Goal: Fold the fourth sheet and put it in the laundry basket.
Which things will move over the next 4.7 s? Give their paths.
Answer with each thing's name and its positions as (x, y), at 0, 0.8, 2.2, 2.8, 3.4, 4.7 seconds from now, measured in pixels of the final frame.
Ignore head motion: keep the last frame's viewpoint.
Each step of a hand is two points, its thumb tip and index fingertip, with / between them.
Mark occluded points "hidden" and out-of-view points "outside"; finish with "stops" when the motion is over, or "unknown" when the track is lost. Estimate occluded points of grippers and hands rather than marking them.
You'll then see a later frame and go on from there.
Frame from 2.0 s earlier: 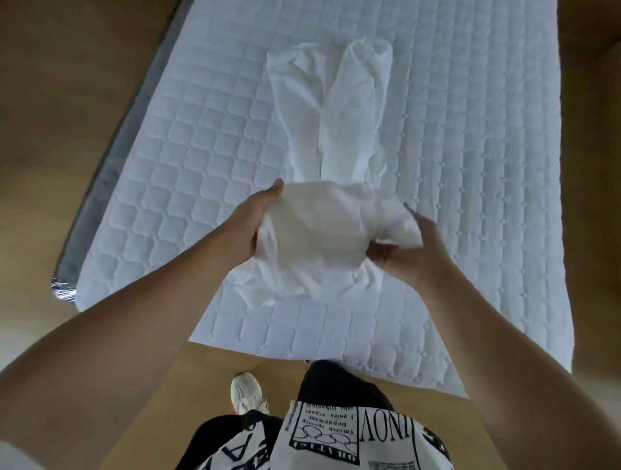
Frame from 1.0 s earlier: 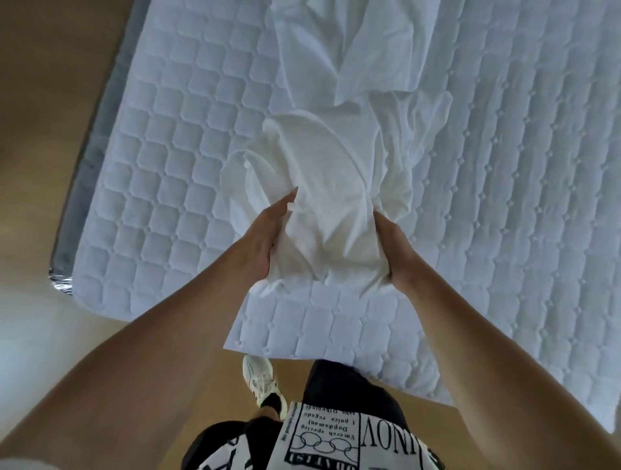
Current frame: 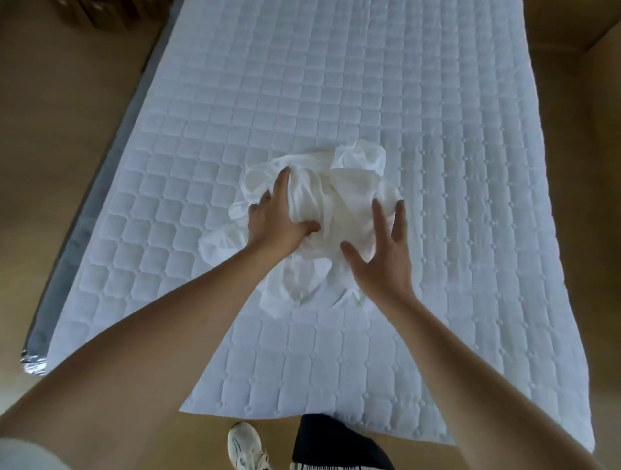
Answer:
white bed sheet: (320, 218) (318, 187) (318, 286) (293, 312) (288, 293) (230, 310)
left hand: (320, 224)/(282, 168) (302, 176)/(251, 174) (343, 228)/(316, 254) (307, 258)/(296, 283) (287, 220)/(278, 206) (218, 244)/(214, 253)
right hand: (344, 243)/(375, 201) (321, 189)/(348, 167) (323, 320)/(335, 300) (309, 333)/(357, 295) (314, 296)/(360, 311) (268, 241)/(265, 247)

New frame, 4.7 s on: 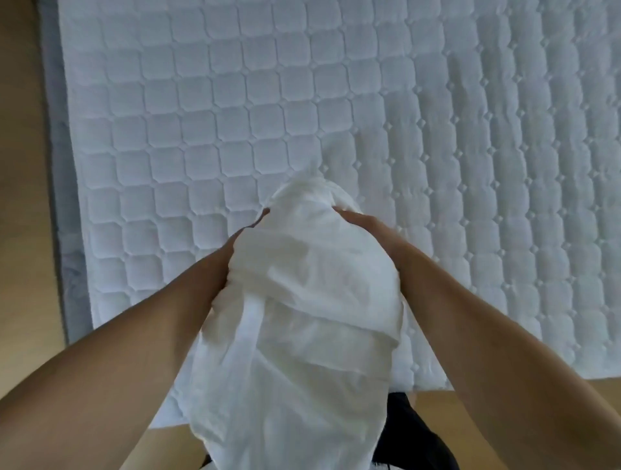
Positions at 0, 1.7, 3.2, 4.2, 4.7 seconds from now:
white bed sheet: (306, 310) (252, 299) (294, 269) (270, 288) (278, 311)
left hand: (258, 228)/(254, 237) (206, 337)/(219, 337) (297, 283)/(226, 216) (286, 339)/(212, 295) (257, 332)/(238, 325)
right hand: (334, 212)/(326, 219) (243, 291)/(283, 231) (318, 245)/(331, 252) (277, 328)/(291, 228) (279, 333)/(287, 241)

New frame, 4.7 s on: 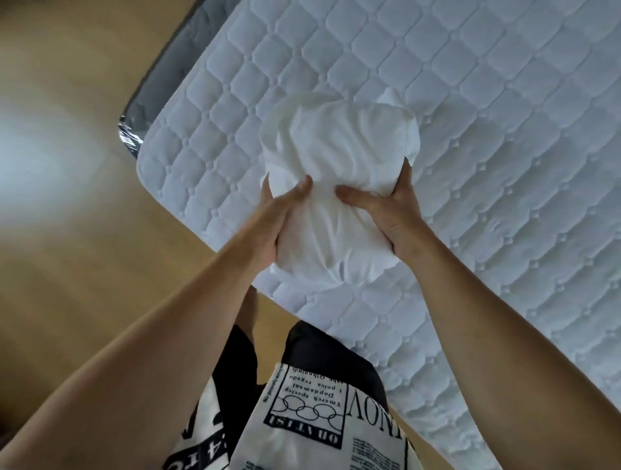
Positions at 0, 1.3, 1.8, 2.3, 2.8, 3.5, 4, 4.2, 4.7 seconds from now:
white bed sheet: (335, 184) hidden outside outside outside outside outside outside outside

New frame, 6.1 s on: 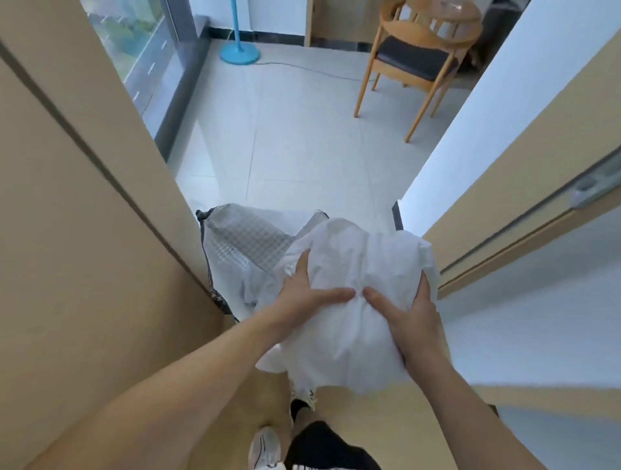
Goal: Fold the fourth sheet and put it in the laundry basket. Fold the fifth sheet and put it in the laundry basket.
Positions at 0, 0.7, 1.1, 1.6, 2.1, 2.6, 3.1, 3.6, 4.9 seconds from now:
white bed sheet: (351, 305) (262, 326) stops
houndstooth laundry bag: (254, 257) (254, 257) (290, 241) (278, 271) (272, 294) (277, 289) (281, 248) (334, 217) (302, 255)
left hand: (358, 288)/(316, 244) (285, 276)/(268, 274) (251, 294)/(241, 285) (223, 343)/(203, 356) (214, 369)/(211, 375) (220, 350)/(219, 352) (226, 298)/(223, 298) (222, 218)/(219, 220) (354, 275)/(360, 250)
right hand: (364, 288)/(405, 261) (291, 292)/(280, 305) (315, 333)/(326, 323) (340, 333)/(338, 335) (327, 333)/(334, 339) (325, 323)/(334, 330) (362, 270)/(368, 276) (454, 246)/(451, 256) (415, 358)/(420, 370)

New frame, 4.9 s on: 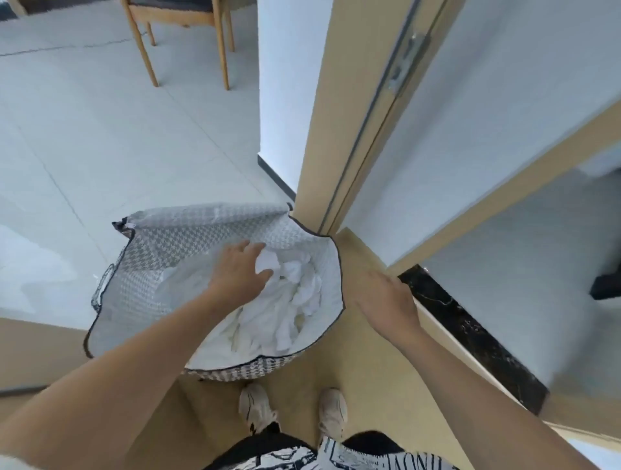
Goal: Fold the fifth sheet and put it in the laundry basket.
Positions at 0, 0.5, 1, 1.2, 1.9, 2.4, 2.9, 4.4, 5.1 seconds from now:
left hand: (270, 267)/(259, 240) outside outside outside unknown
right hand: (360, 294)/(368, 296) outside outside unknown

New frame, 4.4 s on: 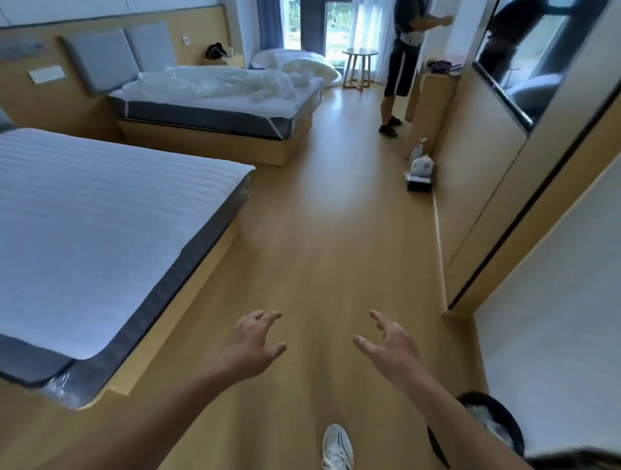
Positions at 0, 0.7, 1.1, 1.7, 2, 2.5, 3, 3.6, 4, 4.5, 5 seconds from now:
white bed sheet: (213, 83) (213, 83) (213, 83) (213, 83) (213, 83) (213, 83) (213, 83) (270, 72) (279, 51) (282, 35) (279, 34)
left hand: (286, 342)/(279, 310) (314, 161)/(308, 155) (319, 125)/(314, 121) (302, 90)/(297, 88) (301, 77)/(296, 77) (290, 73)/(285, 74) (284, 79)/(277, 83) (292, 88)/(290, 91) (303, 65)/(301, 66) (308, 50)/(307, 53) (292, 50)/(297, 61)
right hand: (353, 336)/(371, 310) (353, 163)/(361, 158) (350, 128)/(356, 127) (324, 91)/(326, 90) (323, 79)/(326, 79) (309, 71)/(311, 71) (298, 74)/(299, 76) (298, 79)/(299, 83) (296, 57)/(298, 71) (299, 54)/(299, 57) (304, 56)/(301, 60)

